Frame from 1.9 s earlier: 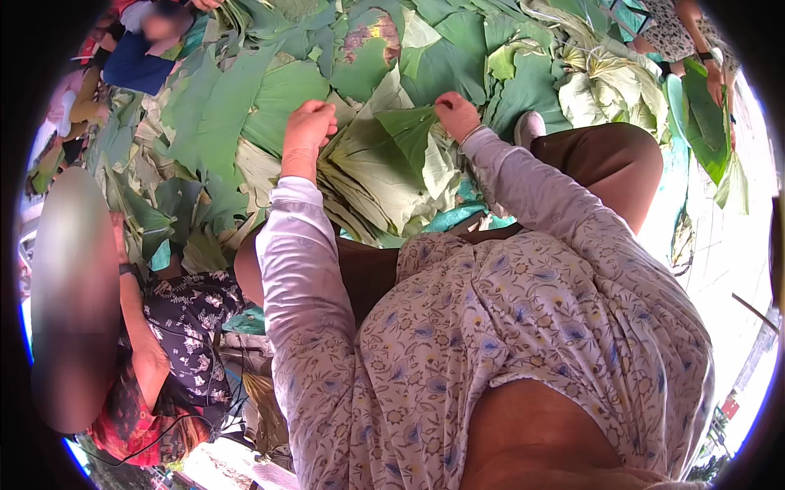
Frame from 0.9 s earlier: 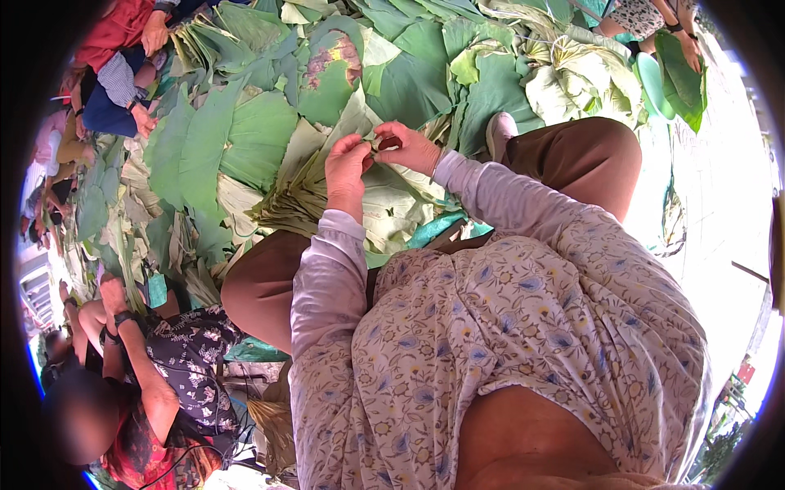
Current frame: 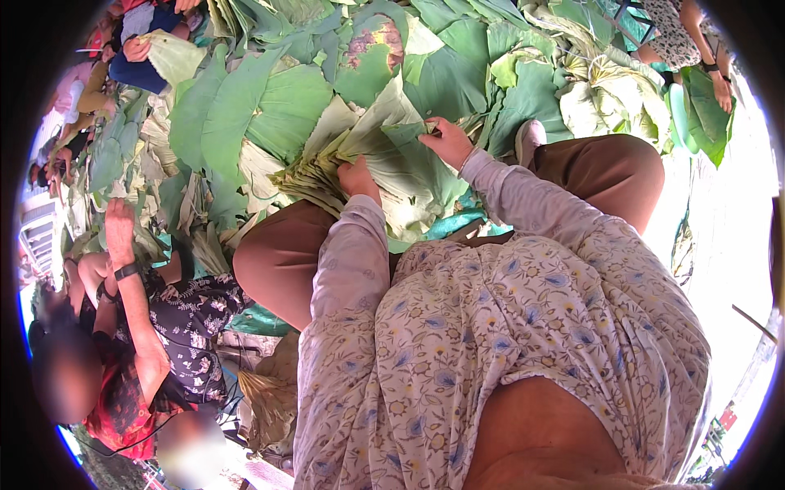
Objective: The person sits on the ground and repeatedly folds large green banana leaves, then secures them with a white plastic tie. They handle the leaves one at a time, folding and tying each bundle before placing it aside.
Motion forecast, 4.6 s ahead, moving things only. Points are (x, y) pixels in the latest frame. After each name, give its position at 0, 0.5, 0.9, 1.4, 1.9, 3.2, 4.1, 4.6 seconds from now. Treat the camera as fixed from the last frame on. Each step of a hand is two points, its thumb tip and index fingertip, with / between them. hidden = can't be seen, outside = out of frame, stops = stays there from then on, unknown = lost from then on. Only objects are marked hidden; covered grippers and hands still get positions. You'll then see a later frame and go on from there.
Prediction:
bunch of folded green leaves: (407, 145) (405, 129) (403, 125) (403, 131) (399, 136) (399, 139) (403, 141) (415, 147)
left hand: (356, 159)/(355, 163) (418, 148)/(411, 150) (401, 155)/(398, 150) (370, 161)/(372, 158) (359, 168)/(362, 172) (333, 166)/(330, 169) (377, 142)/(374, 136) (389, 136)/(384, 136)
right hand: (420, 138)/(425, 125) (419, 132)/(425, 122) (414, 143)/(419, 129) (414, 146)/(419, 132) (412, 152)/(415, 137) (413, 148)/(417, 135) (405, 151)/(415, 133) (419, 124)/(431, 109)

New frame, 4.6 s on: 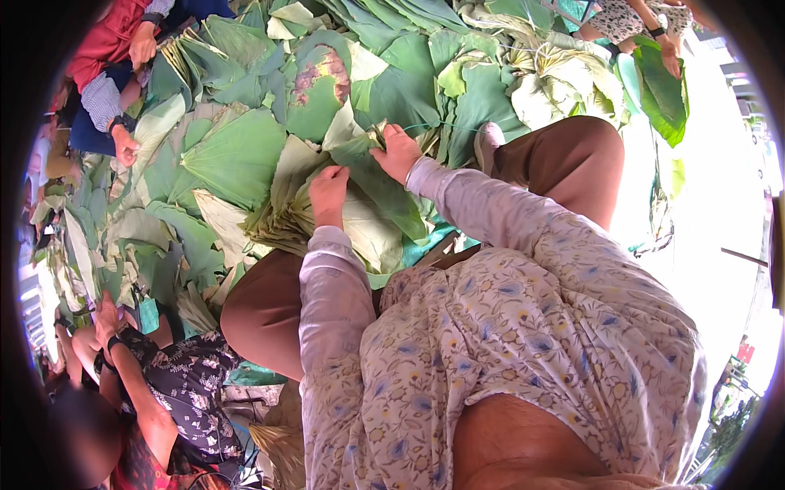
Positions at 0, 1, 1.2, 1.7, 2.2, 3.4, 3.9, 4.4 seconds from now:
bunch of folded green leaves: (374, 174) (526, 40) (538, 19) (426, 88) (438, 101) (429, 110) (416, 100) (450, 147)
white plastic tie: hidden hidden hidden hidden hidden (281, 267) (127, 237) (405, 30)
left hand: (347, 168)/(342, 169) (317, 188)/(313, 184) (323, 179)/(309, 176) (208, 345)/(210, 342) (307, 298)/(309, 296) (291, 262)/(292, 263) (112, 217)/(113, 203) (397, 83)/(406, 78)
right hand: (374, 150)/(383, 133) (554, 4)/(565, 4) outside (468, 24)/(468, 12) (469, 44)/(471, 34) (463, 58)/(466, 50) (445, 53)/(440, 33) (455, 85)/(427, 56)

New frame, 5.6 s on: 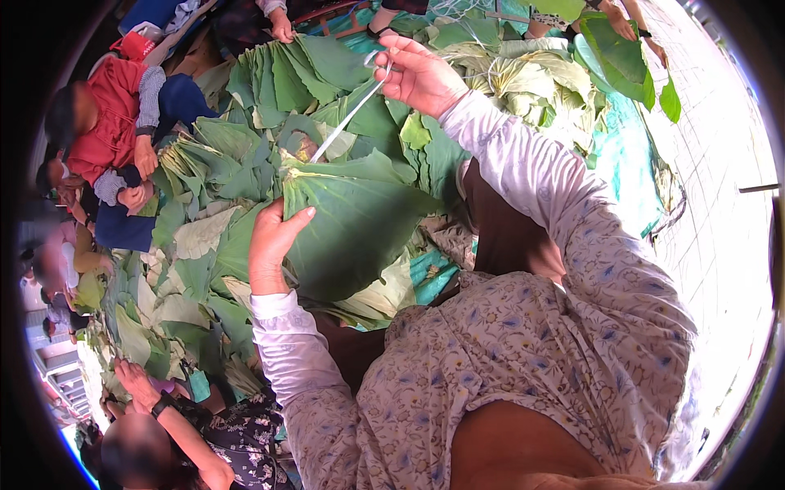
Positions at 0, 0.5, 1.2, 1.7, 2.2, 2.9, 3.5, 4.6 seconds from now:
bunch of folded green leaves: (350, 220) (279, 168) (279, 81) (433, 81) (421, 88) (408, 88) (424, 86) (440, 84)
white plastic tie: (347, 120) (324, 117) (379, 110) (458, 119) (446, 109) (395, 126) (412, 113) (408, 117)
left hand: (309, 210)/(305, 201) (247, 191)/(236, 184) (229, 87)/(200, 91) (440, 125)/(433, 120) (446, 133)/(439, 132) (362, 92)/(362, 103) (419, 124)/(416, 121) (422, 122)/(426, 126)
right hand: (396, 47)/(387, 41) (408, 59)/(408, 54) (424, 119)/(423, 124) (456, 130)/(451, 136) (445, 117)/(445, 117) (408, 123)/(407, 119) (414, 105)/(414, 109) (431, 114)/(426, 117)

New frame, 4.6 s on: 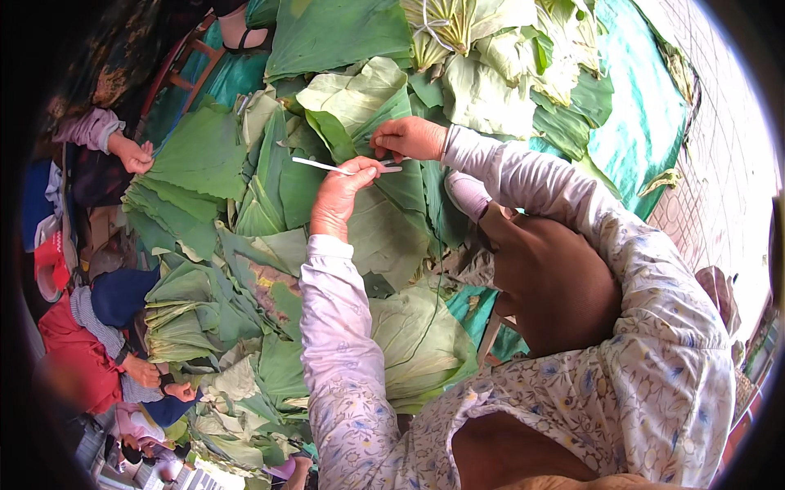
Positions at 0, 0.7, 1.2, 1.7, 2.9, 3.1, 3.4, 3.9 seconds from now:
bunch of folded green leaves: (368, 135) (367, 117) stops
white plastic tie: (350, 169) (370, 154) (378, 163) (387, 152) (377, 175) (376, 165) (378, 161) (370, 154)
left hand: (373, 167)/(381, 166) (369, 161)/(364, 154) (370, 182)/(364, 182) (390, 159)/(387, 156) (371, 167)/(372, 162) (369, 158)/(371, 151) stops
right hand: (377, 143)/(372, 148) (387, 147)/(386, 143) (405, 140)/(410, 135) (410, 141)/(415, 136) (377, 165)/(375, 156) (377, 160)/(374, 153) stops

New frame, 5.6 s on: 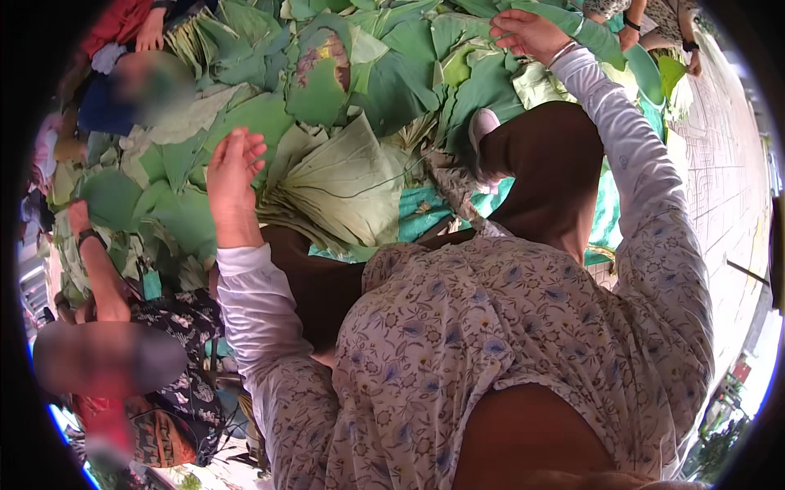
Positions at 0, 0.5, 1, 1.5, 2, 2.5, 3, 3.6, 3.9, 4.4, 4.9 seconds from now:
bunch of folded green leaves: (350, 181) (329, 209) (326, 203) (334, 196) (352, 183) (347, 176) (347, 168) (366, 181) stops
left hand: (237, 138)/(244, 133) (162, 200)/(169, 189) (161, 185)/(167, 178) (276, 171)/(271, 173) (337, 174)/(331, 170) (297, 175)/(296, 171) (331, 175)/(320, 185) (352, 175)/(347, 169) (362, 171)/(361, 162) (332, 177)/(323, 182) (316, 172)/(311, 177)
right hand: (498, 21)/(494, 25) (305, 204)/(310, 197) (295, 193)/(288, 185) (327, 169)/(323, 161) (370, 141)/(366, 131) (367, 130)/(357, 127) (375, 123)/(368, 119) (349, 150)/(348, 144) (343, 164)/(342, 141) (355, 152)/(347, 134) (353, 160)/(344, 142)

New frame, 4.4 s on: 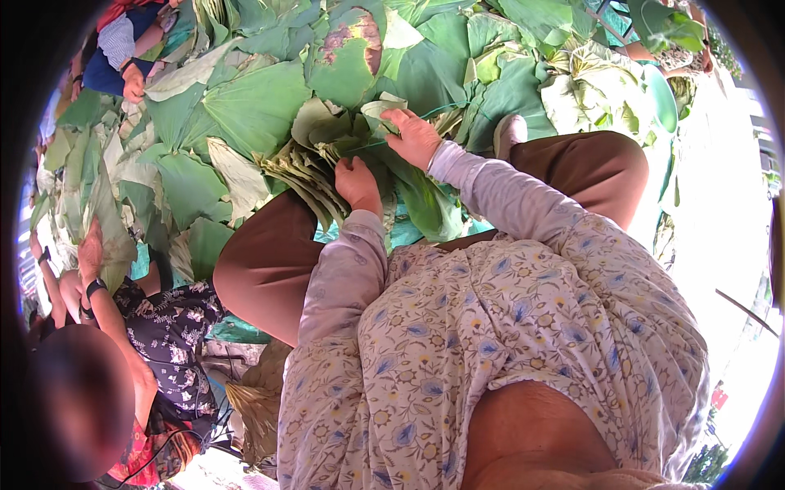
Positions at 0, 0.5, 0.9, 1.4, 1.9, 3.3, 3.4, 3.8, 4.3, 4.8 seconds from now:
bunch of folded green leaves: (411, 174) (410, 173) (409, 176) (406, 176) (405, 175) (403, 168) (405, 165) (390, 153) (395, 155) (407, 144)
left hand: (356, 156)/(344, 160) (341, 149)/(333, 153) (340, 152)/(337, 151) (365, 140)/(366, 141) (336, 167)/(328, 171) (377, 157)/(374, 154) (381, 155)/(379, 153) (390, 155)/(392, 147) (372, 143)/(364, 143) (377, 145)/(368, 137)
right hand: (393, 136)/(387, 114) (389, 143)/(384, 123) (386, 145)/(380, 124) (385, 150)/(378, 122) (386, 146)/(380, 123) (387, 143)/(387, 122) (388, 143)/(393, 123) (379, 140)/(392, 117) (387, 130)/(397, 112) (405, 119)/(416, 98)

